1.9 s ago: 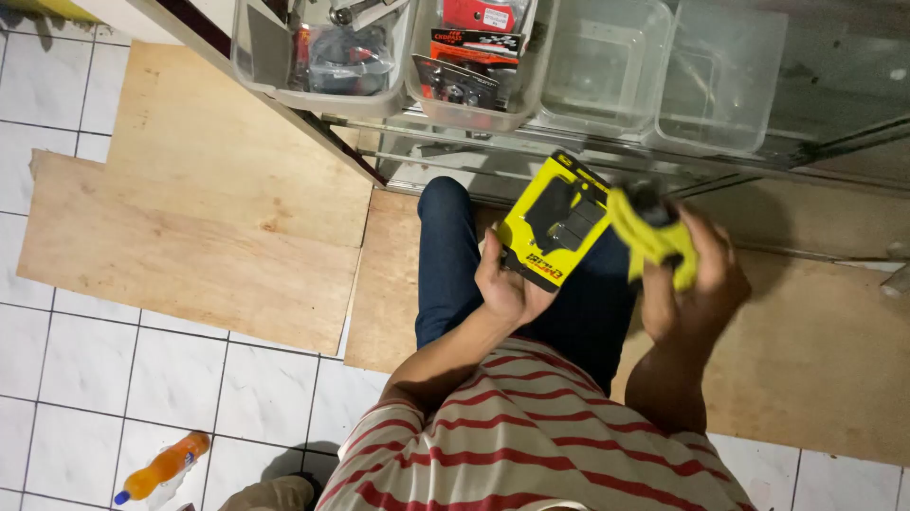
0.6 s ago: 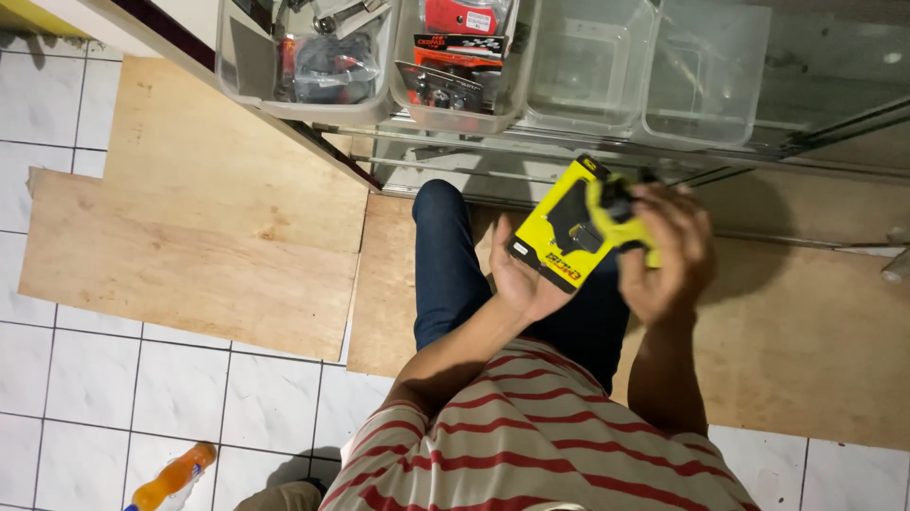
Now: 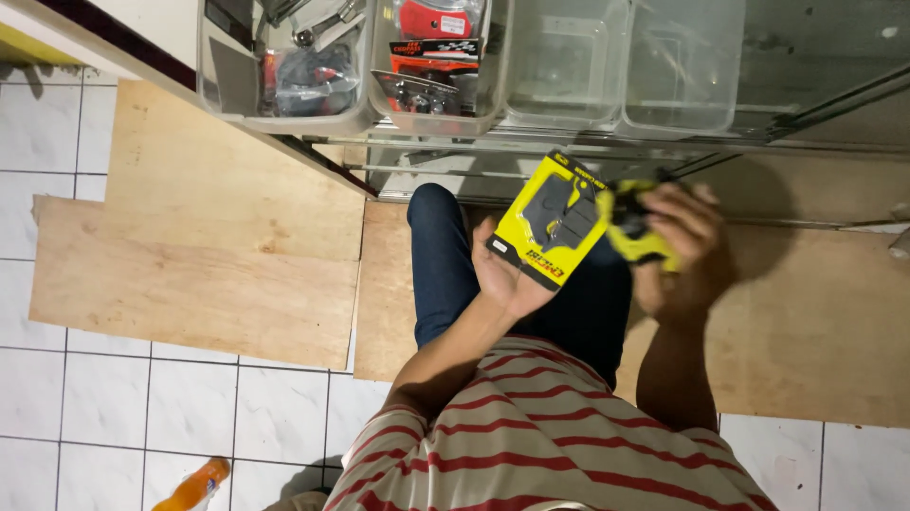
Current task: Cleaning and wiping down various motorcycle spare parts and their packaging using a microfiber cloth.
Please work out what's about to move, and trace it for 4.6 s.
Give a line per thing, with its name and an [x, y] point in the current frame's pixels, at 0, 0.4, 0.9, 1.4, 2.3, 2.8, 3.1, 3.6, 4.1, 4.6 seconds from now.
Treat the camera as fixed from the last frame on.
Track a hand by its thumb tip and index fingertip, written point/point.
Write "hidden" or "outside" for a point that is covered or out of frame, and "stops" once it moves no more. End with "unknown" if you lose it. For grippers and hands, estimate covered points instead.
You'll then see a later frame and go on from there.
yellow and grey microfiber cloth: [637, 223] [565, 297] [538, 275] [533, 268] [588, 280] [549, 283] [628, 213] [573, 306] [547, 299] [568, 275]
left hand: [487, 217]/[550, 192] [491, 212]/[537, 199] [499, 210]/[551, 211] [525, 220]/[555, 222] [506, 211]/[552, 202] [493, 213]/[537, 212] [498, 218]/[555, 201] [503, 213]/[550, 205] [506, 217]/[553, 219] [511, 222]/[566, 219]
right hand: [632, 245]/[639, 225] [575, 312]/[573, 282] [537, 286]/[531, 265] [518, 284]/[530, 257] [596, 288]/[592, 257] [541, 297]/[531, 280] [640, 233]/[644, 198] [609, 318]/[583, 315] [555, 313]/[542, 314] [570, 297]/[551, 299]

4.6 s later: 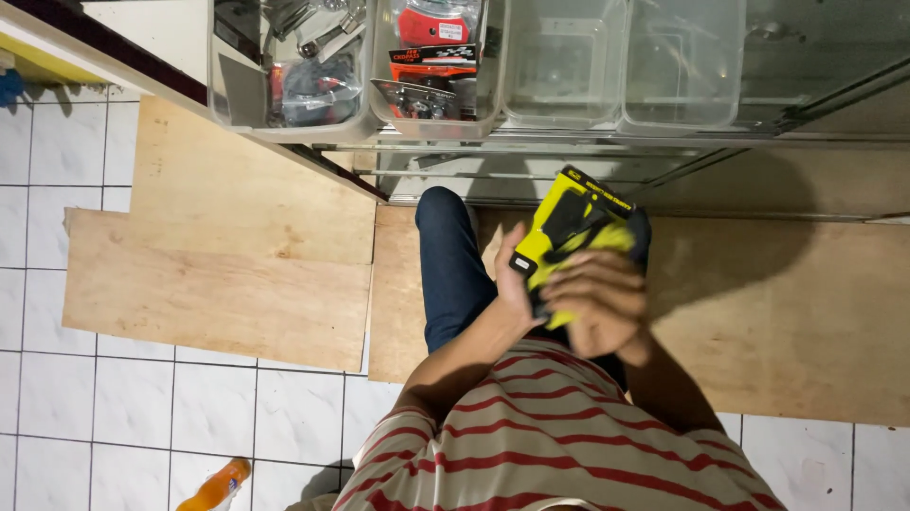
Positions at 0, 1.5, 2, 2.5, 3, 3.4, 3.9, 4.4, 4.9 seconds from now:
yellow and black brake pad package: [572, 224] [582, 241] [616, 229] [580, 255] [572, 242] [574, 255] [562, 246] [552, 253] [561, 245]
yellow and grey microfiber cloth: [572, 277] [542, 325] [554, 252] [663, 253] [537, 325] [674, 267] [556, 366] [604, 273] [622, 324]
left hand: [517, 224]/[571, 220] [528, 226]/[572, 239] [534, 262]/[583, 253] [533, 230]/[589, 227] [528, 223]/[577, 229] [506, 231]/[590, 202] [508, 238]/[549, 232] [497, 252]/[566, 234] [503, 238]/[576, 210]
right hand: [573, 299]/[556, 301] [556, 349]/[546, 361] [549, 281]/[533, 282] [700, 272]/[676, 278] [556, 350]/[545, 355] [719, 291]/[702, 283] [583, 365]/[582, 380] [633, 311]/[617, 308] [715, 375]/[659, 364]

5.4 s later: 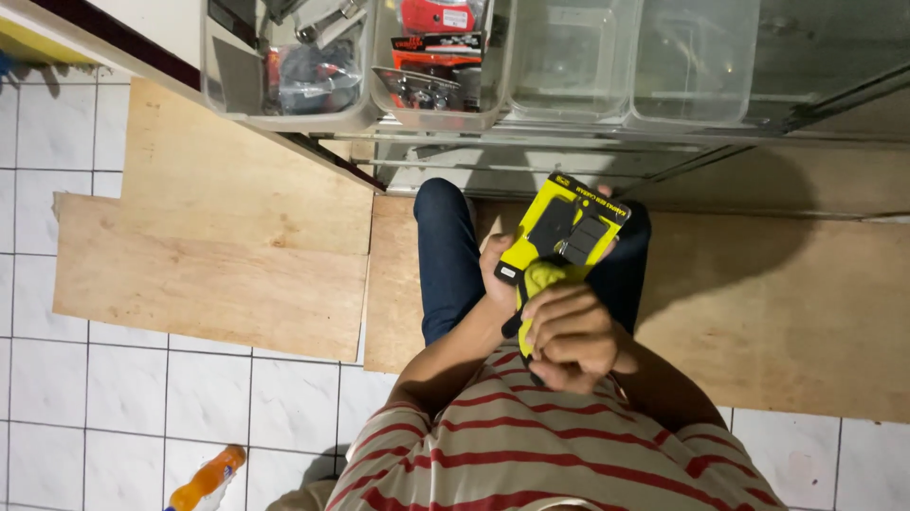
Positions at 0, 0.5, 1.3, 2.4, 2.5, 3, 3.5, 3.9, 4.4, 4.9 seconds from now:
yellow and black brake pad package: [564, 234] [539, 215] [541, 240] [554, 242] [555, 245] [545, 227] [541, 224] [546, 225] [533, 222] [555, 246]
yellow and grey microfiber cloth: [539, 301] [544, 288] [628, 232] [598, 276] [636, 235] [602, 257] [597, 267] [564, 308] [600, 282] [663, 205]
left hand: [506, 231]/[553, 230] [494, 222]/[547, 180] [488, 239]/[547, 186] [494, 242]/[571, 200] [498, 229]/[568, 202] [493, 216]/[567, 188] [487, 217]/[552, 181] [491, 223]/[549, 187] [478, 219]/[540, 188] [495, 236]/[562, 212]
right hand: [536, 362]/[554, 359] [520, 341]/[573, 252] [618, 258]/[615, 220] [602, 286]/[583, 274] [636, 248]/[627, 225] [604, 262]/[592, 242] [601, 280]/[585, 258] [573, 313]/[556, 300] [594, 288]/[592, 271] [647, 215]/[660, 194]

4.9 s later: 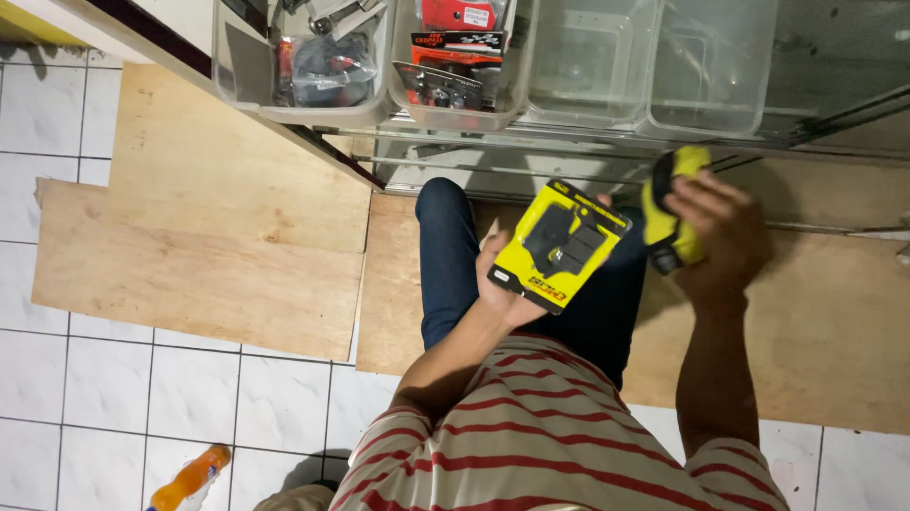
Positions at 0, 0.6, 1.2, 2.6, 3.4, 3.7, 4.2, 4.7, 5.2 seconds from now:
yellow and black brake pad package: [560, 246] [553, 225] [557, 228] [560, 212] [559, 228] [549, 224] [558, 226] [555, 224] [554, 241]
yellow and grey microfiber cloth: [671, 209] [572, 283] [569, 284] [548, 276] [539, 309] [632, 308] [567, 359] [550, 308] [604, 279]
left hand: [501, 233]/[568, 212] [504, 227]/[556, 218] [512, 221]/[568, 208] [517, 207]/[558, 206] [502, 213]/[573, 200] [488, 222]/[556, 188] [505, 224]/[547, 216] [503, 238]/[558, 209] [508, 255]/[563, 208]
right hand: [654, 218]/[668, 198] [564, 296]/[561, 280] [558, 289]/[561, 266] [536, 291]/[549, 258] [524, 325]/[535, 288] [683, 287]/[638, 273] [572, 351]/[550, 338] [551, 329]/[566, 281] [608, 315]/[618, 269]

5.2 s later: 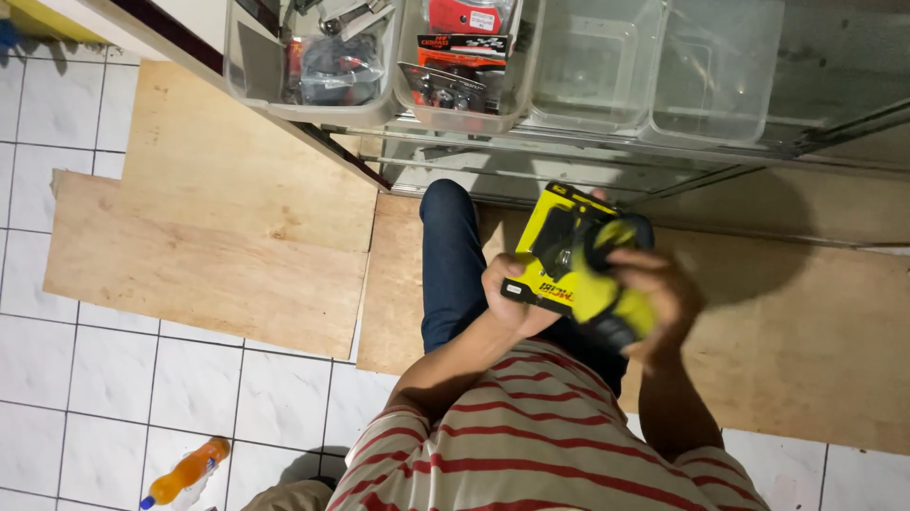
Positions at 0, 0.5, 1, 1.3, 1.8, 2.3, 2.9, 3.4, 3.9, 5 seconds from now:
yellow and black brake pad package: [559, 247] [534, 200] [572, 81] [567, 79] [576, 36] [563, 29] [588, 5] [524, 58] stops
yellow and grey microfiber cloth: [609, 287] [627, 363] [624, 367] [624, 362] [616, 347] [622, 339] [605, 321] [610, 305] [613, 297] [590, 252]
clear plastic bag of dark rubber seals: [341, 70] [341, 70] [341, 70] [341, 70] [341, 70] [341, 70] [341, 70] [354, 53] [321, 37] [542, 203]
left hand: [512, 260]/[568, 215] [500, 227]/[506, 164] [523, 114]/[508, 22] [517, 91]/[512, 13] [526, 27]/[529, 6] [521, 30]/[525, 5] [558, 64]/[553, 33] [337, 28]/[310, 6] [292, 11]/outside [522, 214]/[551, 185]
right hand: [611, 324]/[623, 277] [645, 344]/[619, 335] [665, 354]/[618, 332] [666, 367]/[616, 325] [664, 341]/[618, 312] [672, 350]/[646, 299] [634, 308]/[602, 285] [655, 282]/[615, 270] [653, 285]/[622, 267] [583, 263]/[596, 238]

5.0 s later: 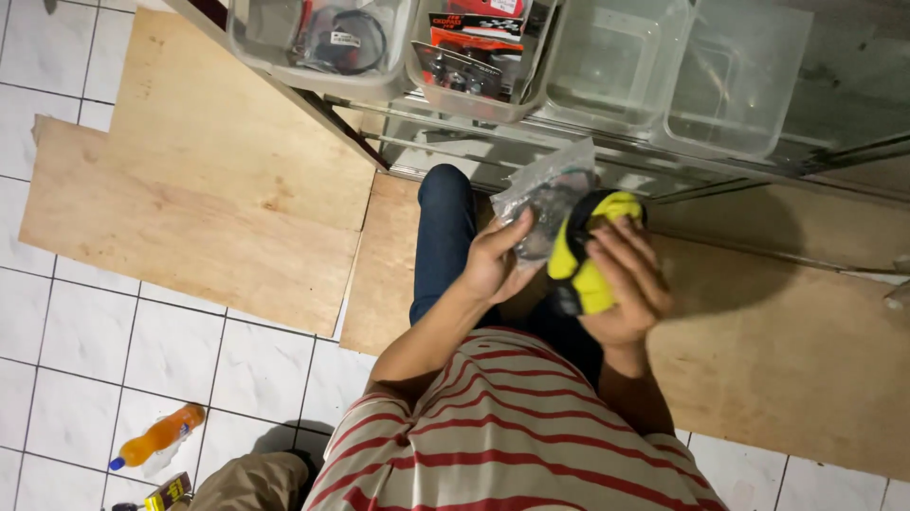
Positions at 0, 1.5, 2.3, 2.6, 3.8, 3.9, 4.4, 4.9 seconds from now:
yellow and grey microfiber cloth: [590, 253] [598, 273] [563, 295] [638, 301] [554, 294] [568, 336] [572, 278] [659, 256]
clear plastic bag of dark rubber seals: [545, 199] [571, 209] [564, 211] [566, 218] [588, 224] [582, 229] [593, 216] [580, 246]
left hand: [524, 208]/[555, 182] [522, 202]/[580, 205] [517, 197]/[582, 199] [515, 196]/[591, 194] [537, 196]/[598, 222] [533, 187]/[606, 206] [539, 198]/[601, 229] [536, 205]/[597, 219]
right hand: [581, 263]/[597, 240] [566, 292]/[585, 263] [543, 302]/[554, 279] [661, 321]/[647, 280] [562, 300]/[552, 280] [597, 333]/[572, 303] [571, 286]/[560, 266] [642, 287]/[649, 255]

